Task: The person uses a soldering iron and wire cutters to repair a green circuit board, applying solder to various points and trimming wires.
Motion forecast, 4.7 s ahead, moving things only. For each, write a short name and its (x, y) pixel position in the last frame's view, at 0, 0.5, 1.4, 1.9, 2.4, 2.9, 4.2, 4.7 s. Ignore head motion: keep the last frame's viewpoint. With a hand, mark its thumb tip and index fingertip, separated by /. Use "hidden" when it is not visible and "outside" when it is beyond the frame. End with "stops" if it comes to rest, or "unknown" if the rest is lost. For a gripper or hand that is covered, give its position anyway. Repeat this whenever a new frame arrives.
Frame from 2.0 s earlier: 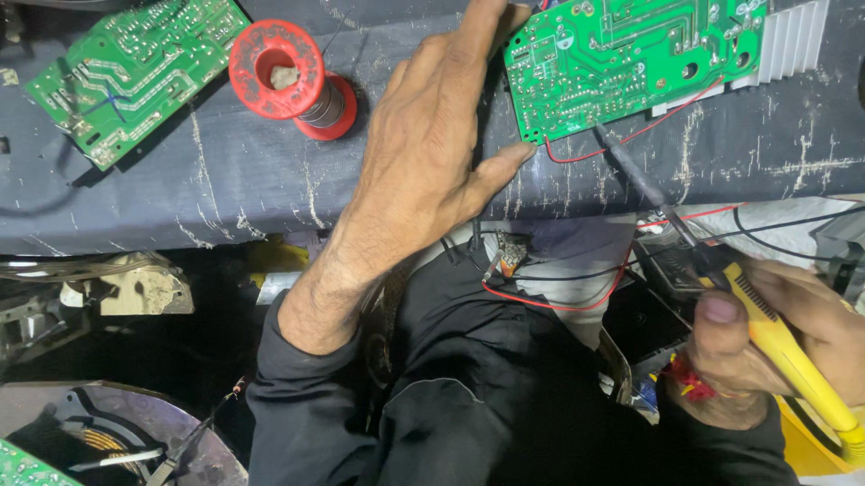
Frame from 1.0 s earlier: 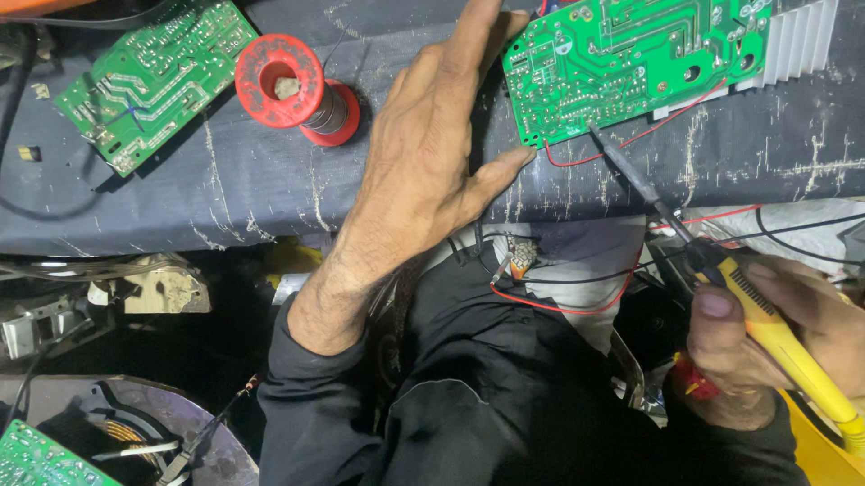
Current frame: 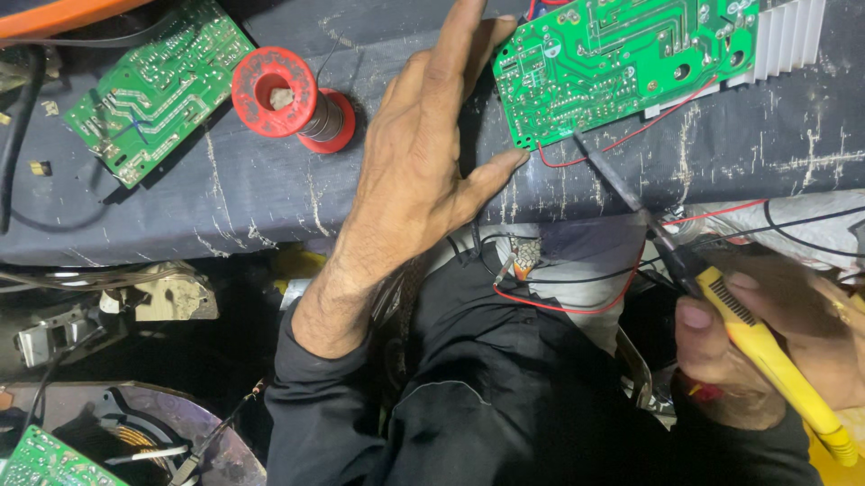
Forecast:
yellow-handled soldering iron: (719, 292) (719, 284) (727, 284) (716, 293) (719, 285) (734, 291) (729, 289) (749, 309)
right hand: (688, 309)/(720, 301) (691, 292)/(713, 288) (697, 302)/(728, 278) (685, 315)/(717, 304) (691, 296)/(723, 287) (706, 307)/(741, 285) (699, 302)/(729, 274) (719, 314)/(754, 294)

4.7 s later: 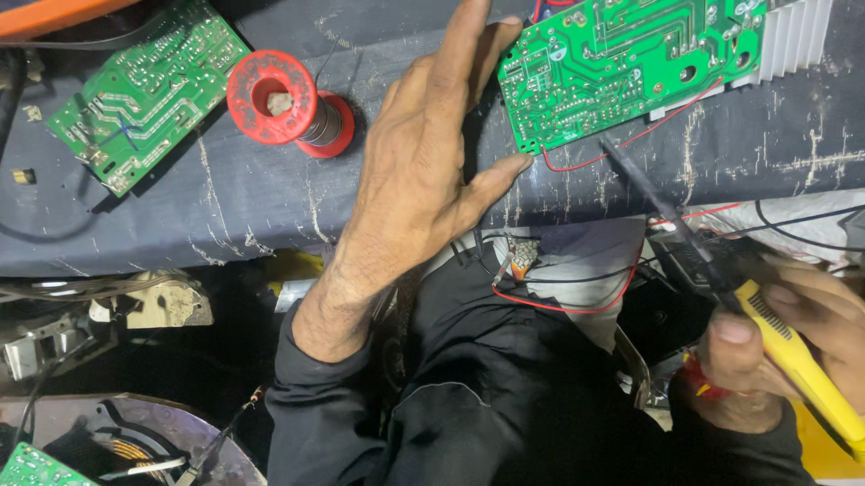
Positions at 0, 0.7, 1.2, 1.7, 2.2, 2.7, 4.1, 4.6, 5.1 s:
yellow-handled soldering iron: (754, 302) (784, 277) (743, 243) (759, 241) (776, 290) (710, 282) (699, 277) (678, 282) (775, 302)
left hand: (514, 171)/(458, 21) (518, 165)/(461, 7) (522, 166)/(466, 12) (511, 170)/(449, 17) (509, 173)/(441, 24) (505, 170)/(432, 24) (519, 169)/(450, 12) (516, 164)/(453, 5) (520, 166)/(448, 11)
right hand: (724, 308)/(759, 287) (753, 273)/(768, 263) (755, 240)/(761, 234) (783, 250)/(775, 232) (733, 330)/(794, 278) (684, 296)/(701, 301) (678, 299)/(692, 301) (668, 329)/(676, 300) (709, 327)/(741, 296)

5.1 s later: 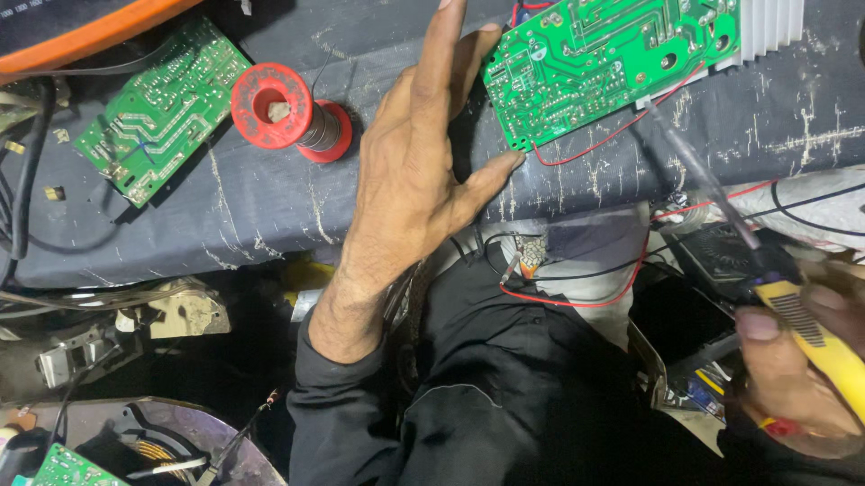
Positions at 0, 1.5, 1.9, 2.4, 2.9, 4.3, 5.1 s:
yellow-handled soldering iron: (781, 290) (755, 275) (745, 267) (739, 273) (735, 270) (773, 286) (753, 264)
left hand: (518, 164)/(436, 21) (510, 176)/(443, 39) (511, 177)/(449, 51) (511, 175)/(447, 47) (506, 178)/(442, 52) (504, 176)/(437, 49) (501, 183)/(438, 64)
right hand: (717, 318)/(746, 285) (742, 292)/(761, 268) (743, 289)/(756, 267) (750, 294)/(754, 277) (748, 309)/(759, 276) (742, 312)/(740, 311) (740, 289)/(753, 275)

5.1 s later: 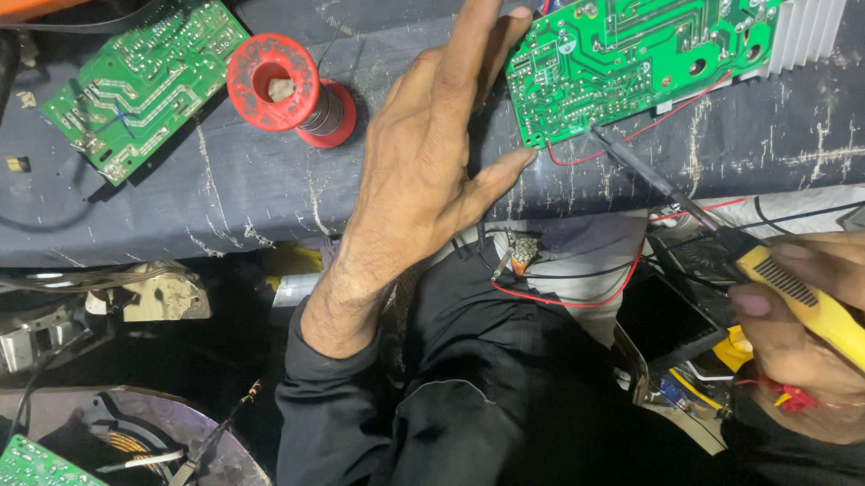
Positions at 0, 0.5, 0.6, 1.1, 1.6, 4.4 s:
yellow-handled soldering iron: (758, 265) (741, 276) (733, 273) (738, 274) (739, 271) hidden
left hand: (514, 171)/(466, 31) (514, 169)/(474, 20) (516, 168)/(472, 16) (519, 168)/(474, 15) (516, 167)/(468, 15) (516, 386)/(504, 409)
right hand: (742, 289)/(759, 276) (730, 314)/(738, 307) (731, 314)/(741, 304) (745, 310)/(759, 283) (741, 295)/(762, 266) (701, 177)/(700, 157)

